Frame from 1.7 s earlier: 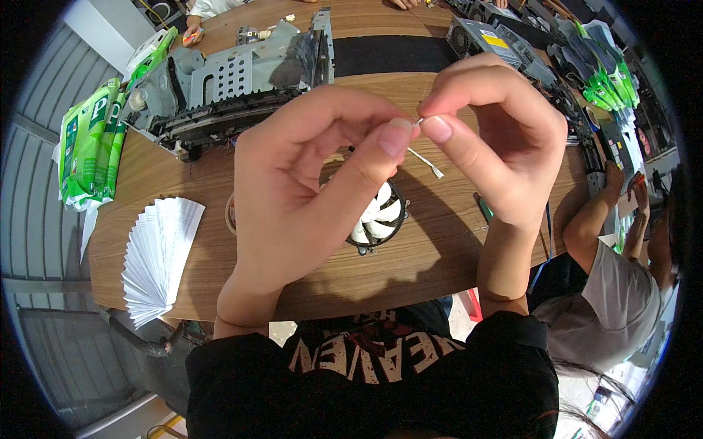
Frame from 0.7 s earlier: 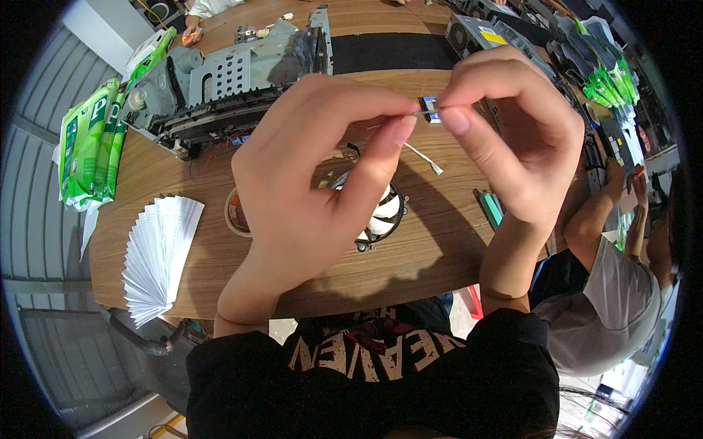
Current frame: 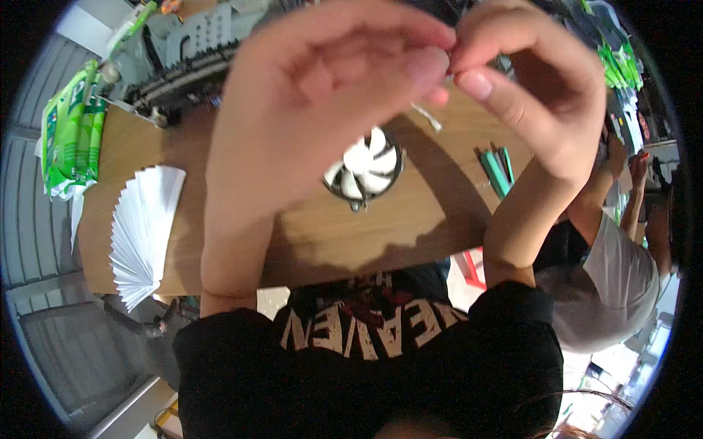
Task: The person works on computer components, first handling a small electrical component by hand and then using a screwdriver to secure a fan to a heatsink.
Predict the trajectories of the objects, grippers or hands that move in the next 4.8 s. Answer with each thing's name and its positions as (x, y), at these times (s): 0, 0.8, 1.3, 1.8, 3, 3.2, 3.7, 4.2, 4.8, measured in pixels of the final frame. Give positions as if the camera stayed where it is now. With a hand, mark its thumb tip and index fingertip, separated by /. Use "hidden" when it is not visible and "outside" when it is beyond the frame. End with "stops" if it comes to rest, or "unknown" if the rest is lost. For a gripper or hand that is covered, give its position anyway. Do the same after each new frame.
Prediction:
thin metal wire piece (linked staples): (450, 75) (410, 280) (429, 261) (444, 227) (435, 231) stops
left hand: (425, 79)/(437, 33) (400, 285)/(403, 273) (422, 263)/(426, 255) (438, 231)/(441, 218) (426, 238)/(433, 225) (428, 235)/(433, 225) (428, 235)/(432, 232) (427, 238)/(432, 237) (422, 241)/(428, 232)
right hand: (469, 85)/(466, 65) (494, 200)/(494, 192) (474, 190)/(471, 184) (460, 227)/(472, 208) (445, 235)/(470, 230) (442, 239)/(467, 231) (436, 245)/(462, 229) (441, 241)/(463, 223) (440, 240)/(442, 233)

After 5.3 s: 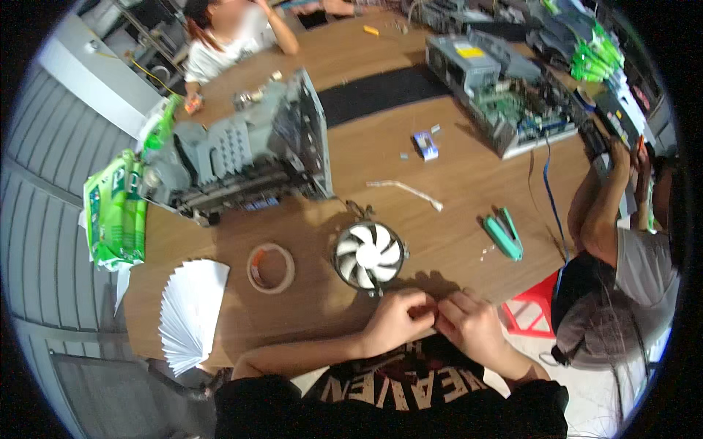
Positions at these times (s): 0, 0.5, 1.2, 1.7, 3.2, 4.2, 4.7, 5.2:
thin metal wire piece (linked staples): (436, 313) (442, 310) (449, 314) (445, 312) (444, 310) (459, 309) (446, 311) (444, 314)
left hand: (433, 315)/(433, 307) (439, 310)/(441, 304) (443, 315)/(445, 314) (436, 318)/(438, 311) (438, 309)/(444, 311) (434, 313)/(435, 292) (431, 317)/(420, 299) (433, 318)/(420, 301)
right hand: (444, 320)/(447, 310) (446, 312)/(453, 309) (452, 321)/(457, 315) (452, 319)/(454, 314) (445, 312)/(450, 308) (465, 305)/(465, 296) (457, 310)/(458, 300) (451, 313)/(486, 297)

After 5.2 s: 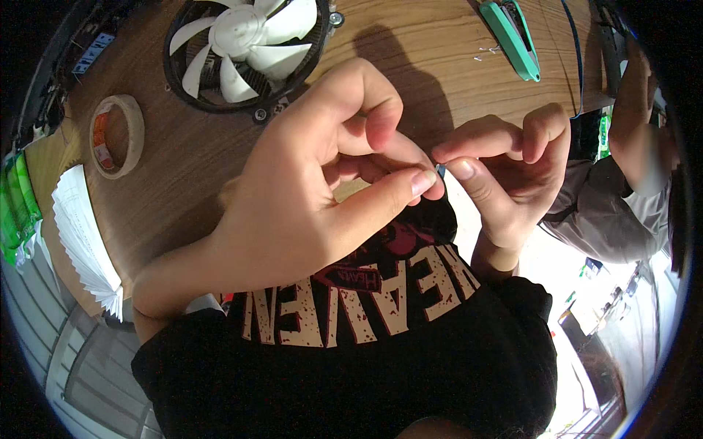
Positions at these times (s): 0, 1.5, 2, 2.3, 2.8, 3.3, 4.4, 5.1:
thin metal wire piece (linked staples): (437, 167) (442, 168) (444, 162) (442, 167) (443, 168) (440, 175) (441, 185) (434, 177)
left hand: (412, 174)/(379, 136) (424, 183)/(406, 159) (418, 162)/(433, 166) (428, 173)/(431, 181) (424, 171)/(426, 179) (420, 174)/(420, 184) (402, 189)/(418, 185) (412, 179)/(419, 179)
right hand: (449, 163)/(524, 144) (449, 166)/(523, 154) (445, 177)/(521, 187) (445, 175)/(522, 185) (443, 174)/(517, 187) (440, 174)/(515, 189) (437, 198)/(445, 172) (437, 177)/(450, 161)

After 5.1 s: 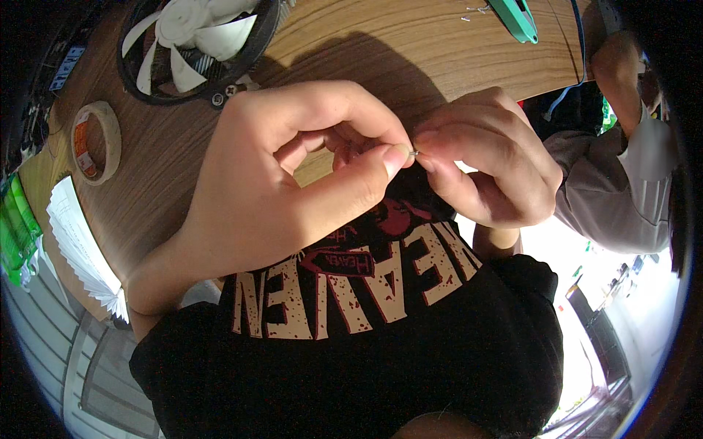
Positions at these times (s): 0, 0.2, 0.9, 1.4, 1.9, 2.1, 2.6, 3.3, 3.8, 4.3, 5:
thin metal wire piece (linked staples): (414, 153) (411, 155) (420, 146) (423, 154) (415, 162) (413, 158) (393, 141) (398, 145) (403, 115) (432, 89) (394, 123)
left hand: (387, 157)/(396, 156) (389, 159)/(395, 158) (393, 152)/(404, 146) (408, 171)/(411, 165) (399, 172)/(399, 177) (398, 168)/(398, 174) (374, 150)/(376, 158) (381, 104)/(393, 147) (367, 95)/(392, 131) (373, 108)/(400, 46) (384, 135)/(385, 137)
right hand: (420, 152)/(432, 133) (417, 156)/(429, 134) (423, 157)/(424, 133) (428, 154)/(442, 135) (411, 163)/(427, 138) (408, 158)/(428, 139) (393, 146)/(411, 127) (420, 140)/(412, 120) (426, 128)/(418, 107) (453, 106)/(461, 86) (441, 100)/(450, 84)

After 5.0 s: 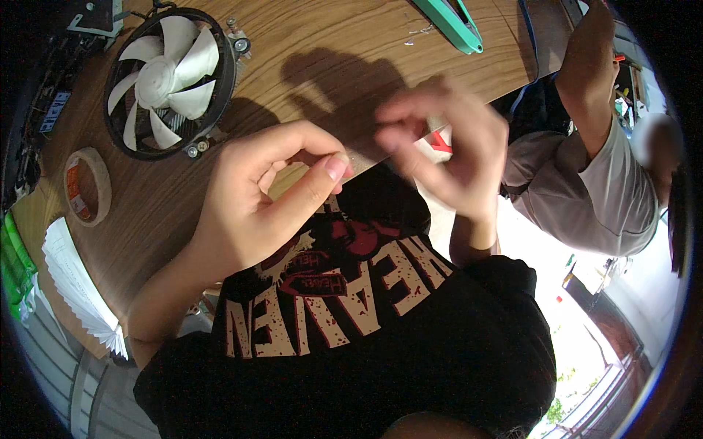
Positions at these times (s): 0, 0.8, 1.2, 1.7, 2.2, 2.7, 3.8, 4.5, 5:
thin metal wire piece (linked staples): (347, 157) (360, 157) (356, 157) (355, 154) (354, 151) (366, 150) (356, 132) (395, 128) (394, 128)
right hand: (388, 129)/(394, 114) (440, 51)/(432, 39) (429, 78)/(429, 66) (427, 43)/(419, 32) (431, 60)/(420, 46) (440, 135)/(449, 119) (426, 130)/(424, 101) (428, 129)/(460, 93) (412, 144)/(460, 108)

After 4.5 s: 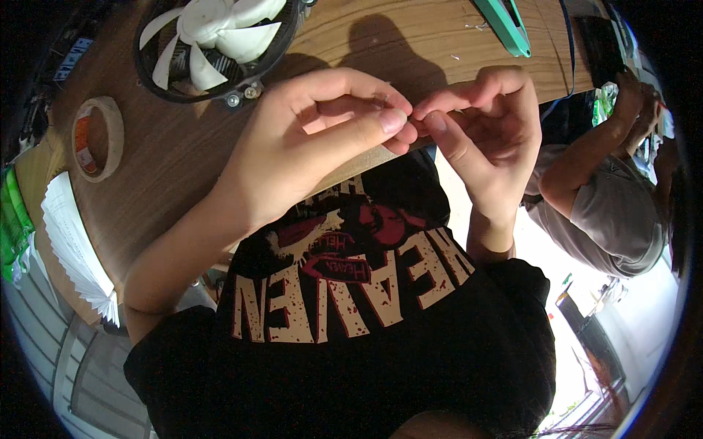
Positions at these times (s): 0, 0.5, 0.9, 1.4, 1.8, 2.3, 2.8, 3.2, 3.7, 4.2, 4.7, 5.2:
thin metal wire piece (linked staples): (408, 117) (406, 118) (410, 116) (408, 122) (386, 129) (387, 136) (379, 122) (376, 120) (376, 124) (369, 126) stops
left hand: (387, 115)/(405, 112) (398, 126)/(401, 108) (394, 126)/(400, 108) (384, 123)/(397, 122) (369, 132)/(377, 129) (362, 142)/(370, 133) (365, 134)/(373, 120) (362, 129)/(369, 118) (362, 133)/(367, 121) (354, 135)/(360, 125) stops
right hand: (436, 122)/(467, 93) (421, 134)/(466, 106) (421, 126)/(467, 104) (410, 132)/(423, 127) (403, 137)/(446, 97) (391, 146)/(418, 102) (387, 132)/(427, 100) (388, 130)/(443, 107) (388, 132)/(446, 115) (384, 139)/(441, 117) (371, 144)/(427, 108) (382, 138)/(426, 102)

